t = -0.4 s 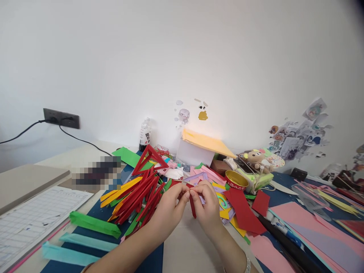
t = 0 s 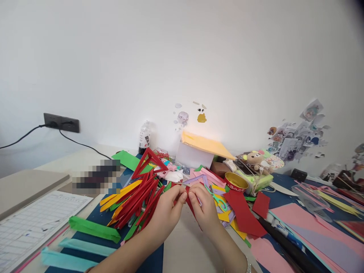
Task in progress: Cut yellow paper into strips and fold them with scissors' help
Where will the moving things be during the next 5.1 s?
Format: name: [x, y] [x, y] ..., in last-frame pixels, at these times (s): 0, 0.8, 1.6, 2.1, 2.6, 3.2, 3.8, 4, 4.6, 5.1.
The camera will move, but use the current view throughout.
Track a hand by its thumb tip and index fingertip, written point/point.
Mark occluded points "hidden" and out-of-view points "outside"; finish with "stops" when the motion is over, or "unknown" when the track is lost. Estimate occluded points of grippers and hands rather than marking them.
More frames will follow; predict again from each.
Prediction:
folded red paper strip: [192, 206] [195, 229] [197, 223] [188, 232] [195, 232] [190, 233] [186, 233] [186, 232] [190, 227] [189, 232]
right hand: [191, 193]/[187, 200] [188, 195]/[191, 207] [189, 194]/[185, 198] [187, 195]/[187, 198] [190, 199]/[182, 200] [188, 197]/[185, 196] [188, 201]/[183, 200] [187, 202]/[183, 199] [192, 196]/[188, 198] [190, 200]/[183, 201]

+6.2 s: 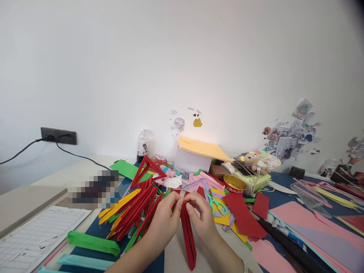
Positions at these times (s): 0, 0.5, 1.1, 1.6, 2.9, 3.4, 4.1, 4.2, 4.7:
folded red paper strip: [188, 235] [189, 240] [184, 235] [200, 237] [196, 262] [197, 260] [198, 264] [196, 260] [196, 264]
left hand: [182, 197]/[181, 208] [184, 201]/[180, 214] [183, 196]/[179, 208] [191, 202]/[186, 210] [181, 263]/outside [183, 268]/[191, 256] outside/[197, 255] outside/[197, 255] [192, 218]/[197, 211]
right hand: [189, 202]/[183, 203] [188, 202]/[189, 214] [184, 202]/[186, 211] [187, 199]/[192, 210] [207, 260]/[204, 270] [209, 254]/[213, 259] [211, 237]/[215, 243] [207, 224]/[208, 237] [203, 221]/[204, 239]

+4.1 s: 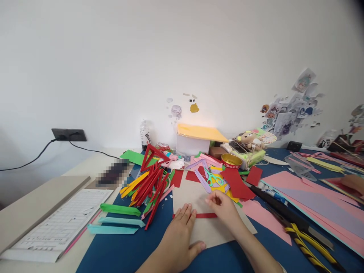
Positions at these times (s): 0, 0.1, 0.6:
left hand: [202, 246]/[197, 211] [201, 244]/[197, 212] [191, 188]/[196, 182]
right hand: [206, 199]/[210, 203] [203, 190]/[205, 199] [200, 188]/[201, 201]

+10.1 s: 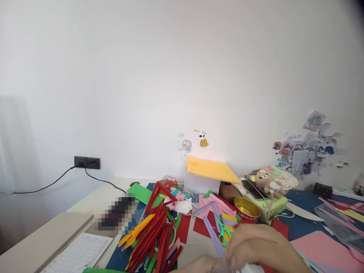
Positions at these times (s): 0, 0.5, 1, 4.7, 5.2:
clear plastic drink bottle: hidden [231, 264] [226, 259] [152, 167] [152, 167]
white bottle cap: hidden [246, 251] [239, 237] hidden hidden

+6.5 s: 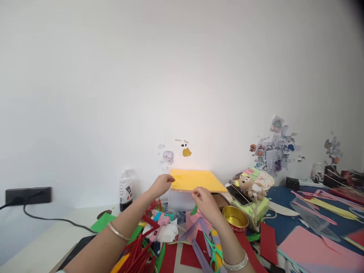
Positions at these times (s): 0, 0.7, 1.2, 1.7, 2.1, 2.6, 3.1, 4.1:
yellow paper sheet: hidden hidden hidden hidden hidden [193, 180] [183, 179] [185, 182]
right hand: [195, 194]/[193, 198] [198, 196]/[194, 189] stops

